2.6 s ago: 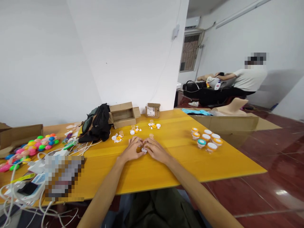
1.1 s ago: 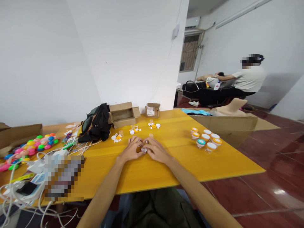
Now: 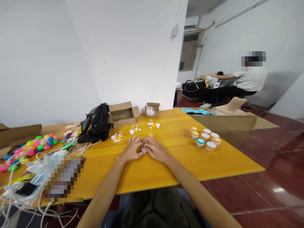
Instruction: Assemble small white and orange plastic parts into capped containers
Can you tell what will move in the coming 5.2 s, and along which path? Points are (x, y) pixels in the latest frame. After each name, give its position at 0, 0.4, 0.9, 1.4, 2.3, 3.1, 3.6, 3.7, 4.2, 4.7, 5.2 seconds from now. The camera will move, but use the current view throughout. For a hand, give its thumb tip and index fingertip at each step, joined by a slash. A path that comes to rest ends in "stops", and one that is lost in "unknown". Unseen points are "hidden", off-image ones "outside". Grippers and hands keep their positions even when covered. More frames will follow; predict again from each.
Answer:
round orange plastic cap: hidden hidden hidden hidden (133, 146) (143, 147) (144, 148) (144, 148) (144, 149) (143, 148) (143, 146)
left hand: (145, 153)/(144, 150) (146, 153)/(144, 151) (145, 153)/(144, 150) (145, 153)/(145, 150) (135, 146)/(134, 147) (142, 150)/(144, 149) (142, 151)/(145, 150) (142, 151)/(145, 150) (144, 153)/(144, 149) (144, 151)/(143, 151) (144, 149)/(143, 149)
right hand: (144, 147)/(143, 151) (144, 148)/(143, 152) (144, 147)/(143, 150) (150, 141)/(146, 142) (153, 139)/(148, 137) (151, 141)/(147, 138) (151, 141)/(147, 138) (150, 141)/(146, 138) (149, 141)/(146, 141) (143, 149)/(143, 150) (142, 148)/(143, 150)

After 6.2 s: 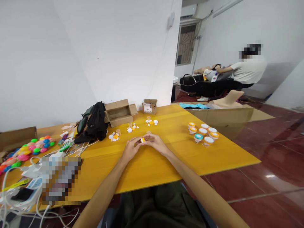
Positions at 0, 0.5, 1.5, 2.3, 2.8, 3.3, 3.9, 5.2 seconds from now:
round white plastic base: (142, 140) (142, 141) hidden (143, 149) stops
round orange plastic cap: (143, 139) (143, 140) (142, 146) stops
left hand: (143, 143)/(145, 138) (143, 143)/(145, 138) (145, 147)/(146, 142) (135, 143)/(139, 139) (137, 143)/(138, 142) (139, 139)/(140, 140) (142, 138)/(141, 139) (140, 137)/(141, 137)
right hand: (143, 143)/(143, 139) (142, 143)/(142, 139) (141, 142)/(143, 145) (147, 137)/(145, 138) (144, 140)/(143, 143) (145, 137)/(143, 140) (143, 140)/(140, 141) (140, 138)/(140, 141)

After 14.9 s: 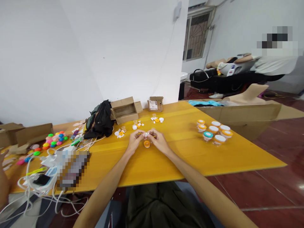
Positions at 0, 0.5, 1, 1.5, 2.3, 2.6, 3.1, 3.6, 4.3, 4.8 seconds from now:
small white plastic insert: (146, 135) (147, 134) (158, 127) (149, 134) (147, 139) stops
left hand: (147, 134)/(146, 134) (148, 135)/(146, 134) (150, 145)/(148, 138) (149, 146)/(149, 141) (151, 145)/(148, 141) (151, 145)/(148, 142) stops
right hand: (147, 135)/(146, 136) (146, 134)/(146, 133) (156, 127)/(156, 126) (148, 135)/(149, 134) (146, 139)/(145, 141) stops

